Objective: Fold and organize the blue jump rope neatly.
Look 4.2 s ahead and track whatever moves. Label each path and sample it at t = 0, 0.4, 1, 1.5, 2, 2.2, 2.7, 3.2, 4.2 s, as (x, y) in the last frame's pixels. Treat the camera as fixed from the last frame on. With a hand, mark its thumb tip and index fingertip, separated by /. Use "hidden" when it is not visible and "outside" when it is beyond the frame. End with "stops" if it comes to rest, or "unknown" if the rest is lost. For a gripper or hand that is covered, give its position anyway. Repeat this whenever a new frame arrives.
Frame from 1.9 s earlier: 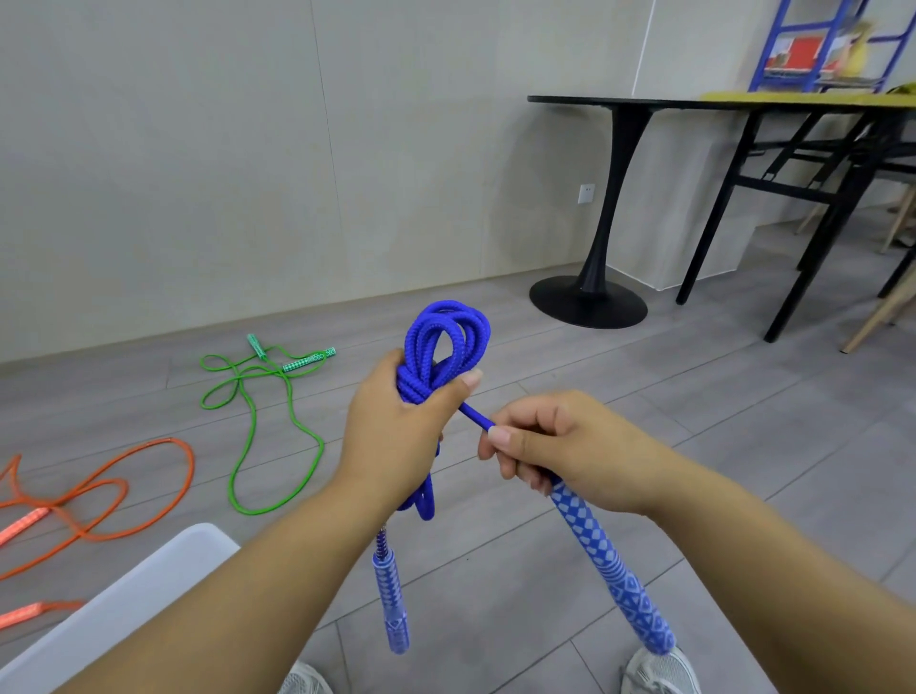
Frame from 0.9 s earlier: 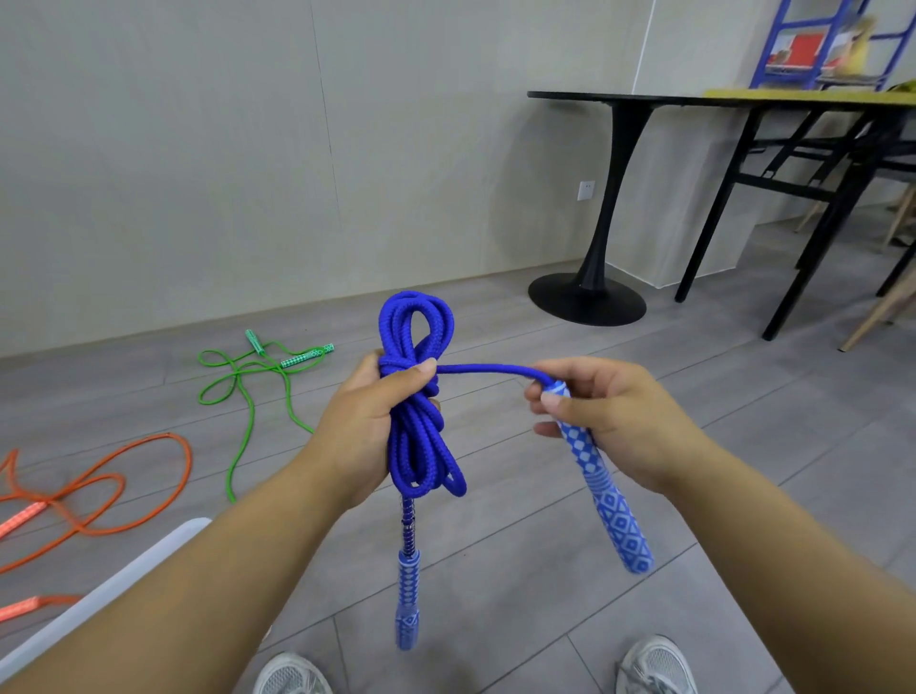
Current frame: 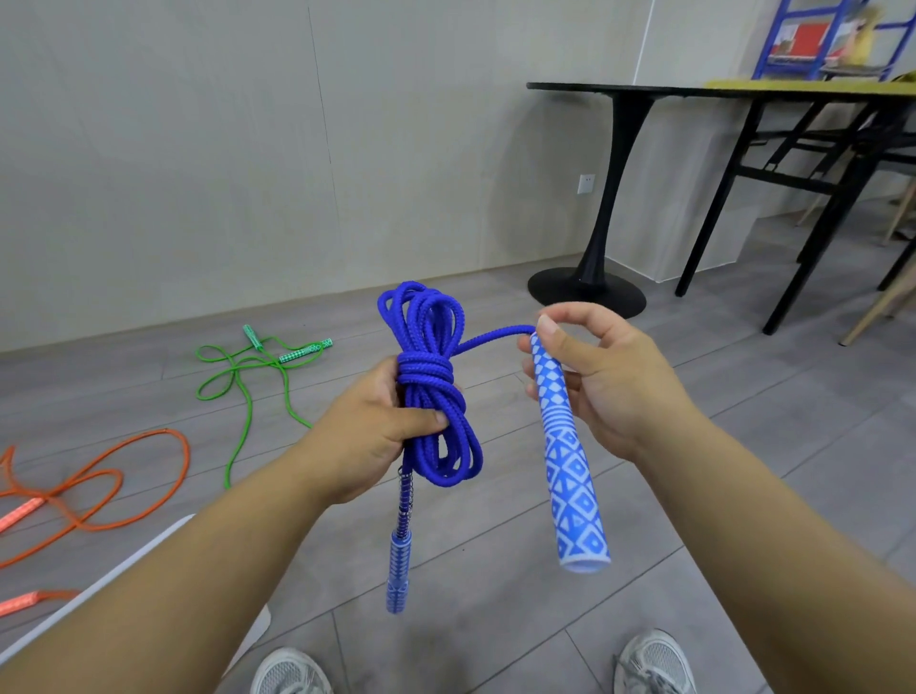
blue jump rope: (426, 375) (441, 378) (478, 390) (452, 360) (424, 358) (423, 364) (459, 376) (436, 370) (446, 372)
left hand: (449, 425)/(449, 375) (456, 424)/(459, 382) (483, 447)/(495, 396) (480, 401)/(479, 357) (458, 387)/(452, 357) (457, 391)/(449, 364) (488, 412)/(481, 375) (467, 403)/(456, 369) (478, 400)/(457, 354)
right hand: (534, 324)/(530, 319) (512, 365)/(515, 309) (545, 313)/(556, 296) (525, 349)/(522, 349) (528, 331)/(517, 310) (546, 347)/(504, 322) (517, 334)/(494, 296) (516, 322)/(490, 311) (484, 328)/(470, 335)

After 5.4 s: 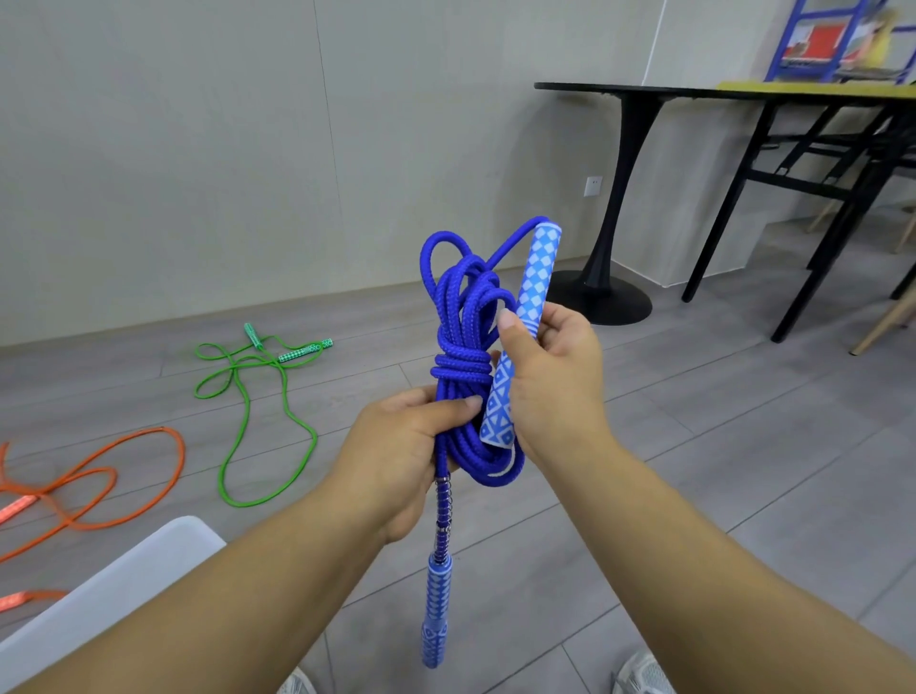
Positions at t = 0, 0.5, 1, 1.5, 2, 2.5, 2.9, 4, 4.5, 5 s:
blue jump rope: (462, 366) (481, 364) (486, 352) (500, 344) (499, 338) (476, 343) (470, 340) (540, 296) (458, 353) (439, 393)
left hand: (480, 406)/(494, 395) (468, 405)/(494, 411) (475, 443)/(505, 416) (479, 430)/(502, 406) (485, 420)/(511, 389) (483, 419)/(503, 394) (494, 431)/(507, 394) (509, 492)/(515, 454) (472, 364)/(461, 346) (449, 376)/(470, 386)
right hand: (499, 308)/(512, 307) (519, 310)/(526, 301) (528, 291)/(530, 296) (543, 293)/(545, 301) (526, 298)/(530, 303) (495, 307)/(486, 317) (485, 352)/(471, 353) (519, 352)/(537, 351) (446, 431)/(458, 398) (453, 377)/(447, 394)

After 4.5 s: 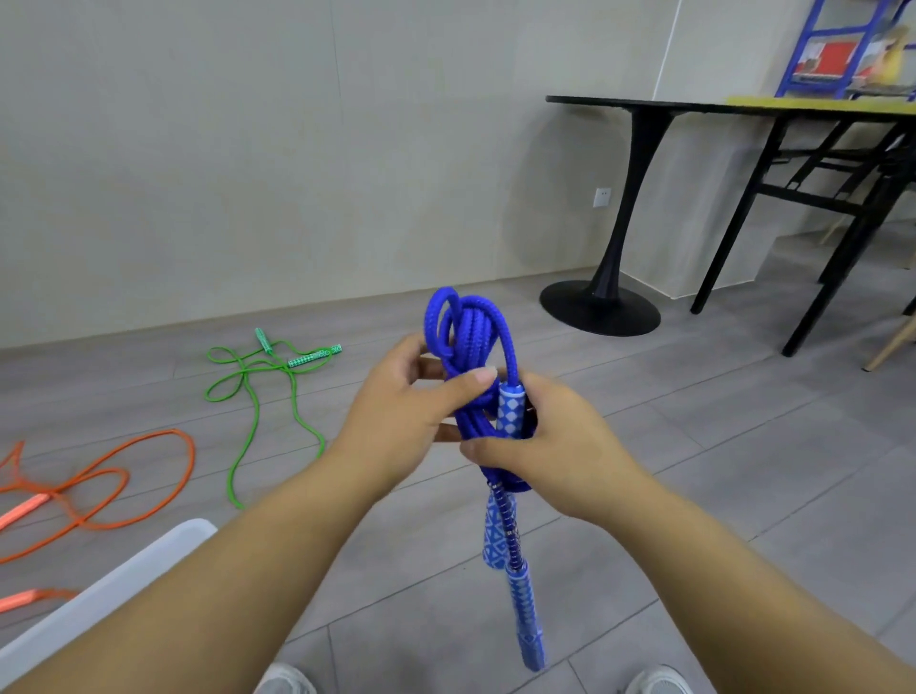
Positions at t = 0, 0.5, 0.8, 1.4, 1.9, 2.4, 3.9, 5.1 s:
blue jump rope: (474, 365) (456, 404) (462, 432) (452, 434) (441, 393) (420, 380) (364, 375) (186, 538)
left hand: (488, 376)/(477, 357) (465, 387)/(486, 398) (475, 413)/(472, 404) (466, 421)/(473, 391) (435, 332)/(444, 320) (446, 370)/(435, 349) (357, 330)/(330, 307) (123, 549)/(129, 521)
right hand: (461, 442)/(473, 409) (470, 389)/(463, 405) (482, 363)/(485, 380) (491, 380)/(488, 398) (447, 443)/(458, 399) (450, 479)/(452, 391) (462, 509)/(494, 510) (343, 506)/(363, 490)

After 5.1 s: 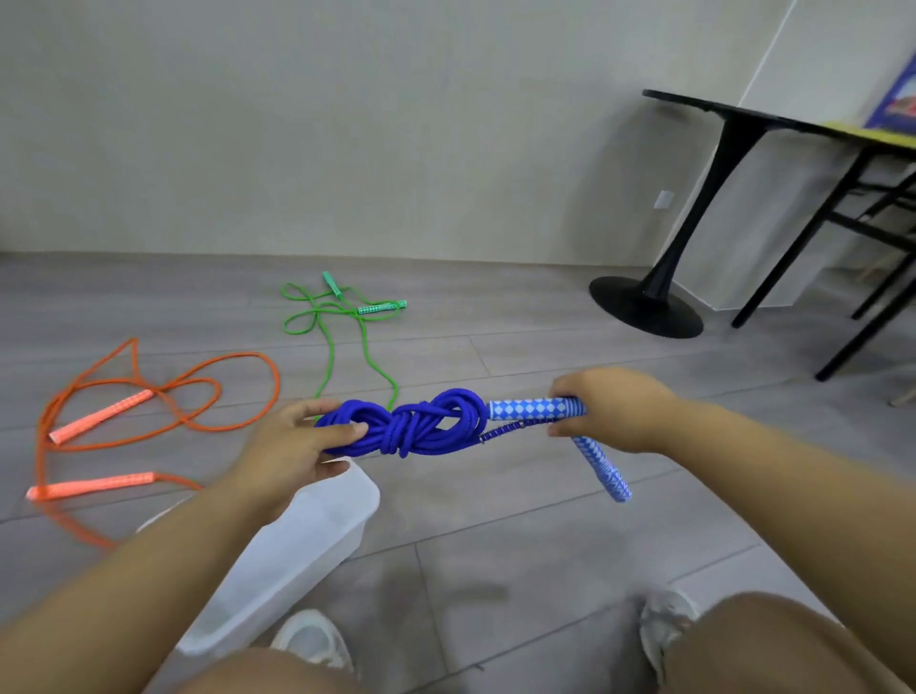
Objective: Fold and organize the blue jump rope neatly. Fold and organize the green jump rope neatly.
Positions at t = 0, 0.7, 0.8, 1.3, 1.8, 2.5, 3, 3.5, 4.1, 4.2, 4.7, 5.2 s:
blue jump rope: (412, 428) (449, 442) (455, 457) (465, 503) stops
green jump rope: (335, 315) (335, 315) (335, 315) (335, 315) (335, 315) (349, 312) (392, 341) (468, 294) (515, 346) (508, 349) (518, 350) (536, 351)
left hand: (366, 428)/(355, 408) (424, 431)/(409, 421) (430, 442)/(416, 433) (437, 486)/(427, 481) (374, 433)/(367, 425) (335, 440)/(339, 434) (378, 386)/(362, 393) (446, 321)/(436, 343) (534, 366)/(537, 381) (516, 350)/(522, 366) (545, 356)/(537, 357) (506, 379)/(482, 393)
right hand: (544, 423)/(561, 414) (527, 461)/(539, 453) (528, 475)/(539, 469) (532, 502)/(524, 497) (429, 426)/(431, 425) (388, 419)/(392, 420) (478, 408)/(477, 403) (550, 272)/(553, 283) (592, 260)/(592, 265) (604, 293)/(600, 309) (571, 343)/(566, 355) (702, 312)/(697, 303)

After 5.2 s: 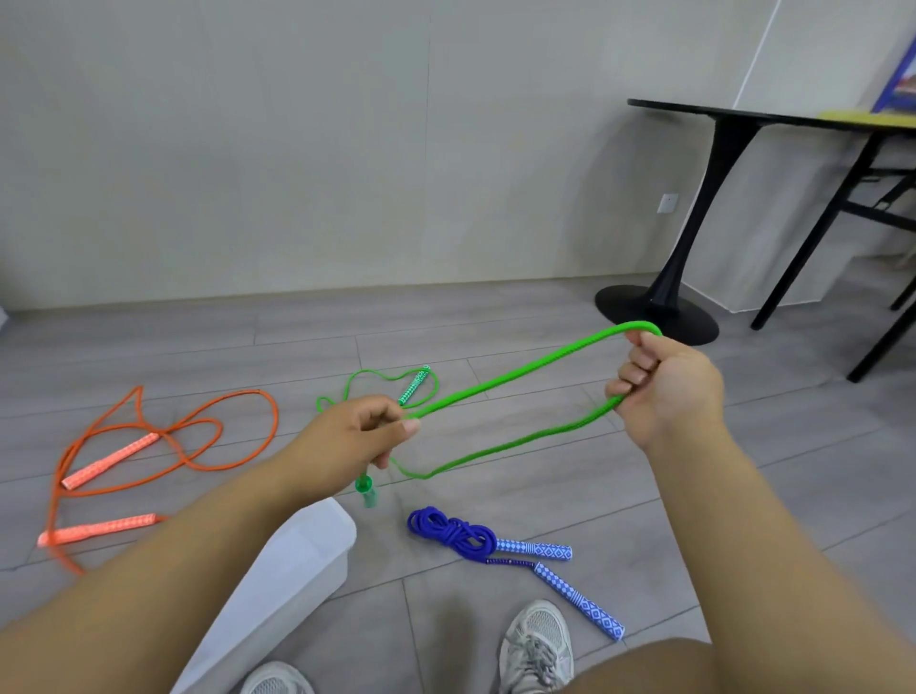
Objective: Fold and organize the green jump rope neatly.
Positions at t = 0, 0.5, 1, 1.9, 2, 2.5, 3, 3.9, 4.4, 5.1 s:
green jump rope: (494, 382) (423, 276) (401, 378) (375, 403) (377, 412) (370, 390) (366, 386) (328, 402) (385, 470) (377, 414)
left hand: (421, 425)/(408, 438) (360, 338)/(388, 356) (425, 348)/(439, 376) (340, 297)/(363, 319) (295, 275)/(363, 313) (244, 283)/(358, 298) (308, 289)/(352, 293) (214, 272)/(289, 294) (362, 321)/(382, 351) (386, 408)/(415, 388)
right hand: (634, 341)/(623, 333) (523, 358)/(496, 356) (415, 422)/(423, 408) (411, 473)/(406, 488) (410, 477)/(404, 493) (407, 453)/(404, 479) (415, 467)/(413, 488) (472, 437)/(493, 470) (439, 398)/(446, 416) (465, 416)/(472, 410)

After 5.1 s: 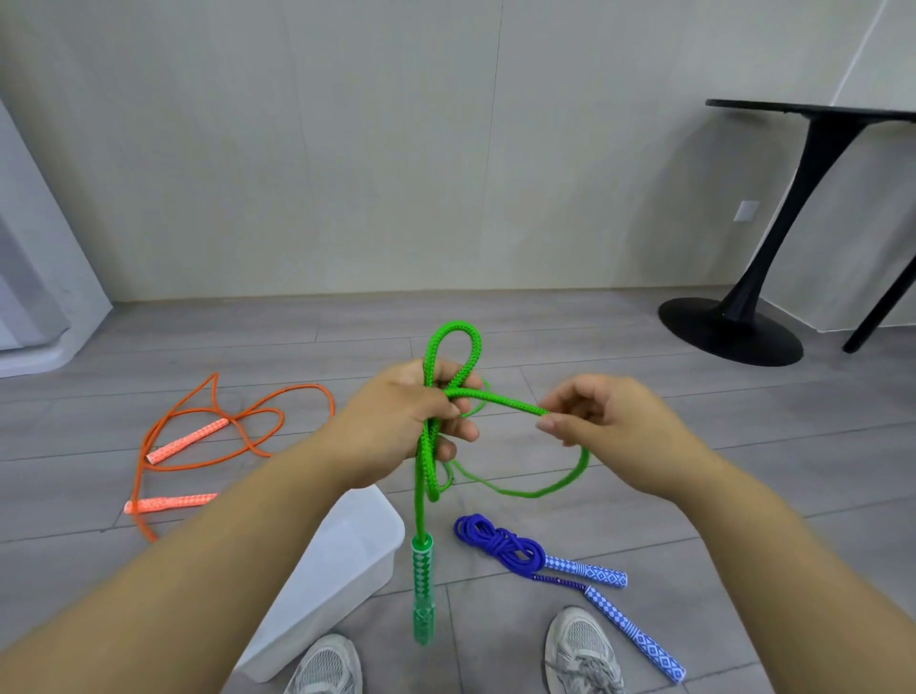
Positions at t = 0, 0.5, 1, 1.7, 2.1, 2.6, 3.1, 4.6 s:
green jump rope: (434, 415) (420, 395) (440, 389) (377, 365) (362, 369) (368, 397) (423, 408) (411, 378)
left hand: (452, 408)/(483, 389) (446, 361)/(460, 352) (464, 348)/(474, 350) (353, 281)/(345, 299) (364, 287)/(342, 301) (389, 331)/(382, 331) (441, 329)/(451, 381) (448, 331)/(431, 381)
right hand: (533, 422)/(540, 416) (522, 369)/(497, 367) (454, 391)/(448, 396) (506, 444)/(538, 477) (542, 424)/(550, 464) (500, 407)/(503, 420) (444, 356)/(466, 361) (428, 389)/(436, 413)

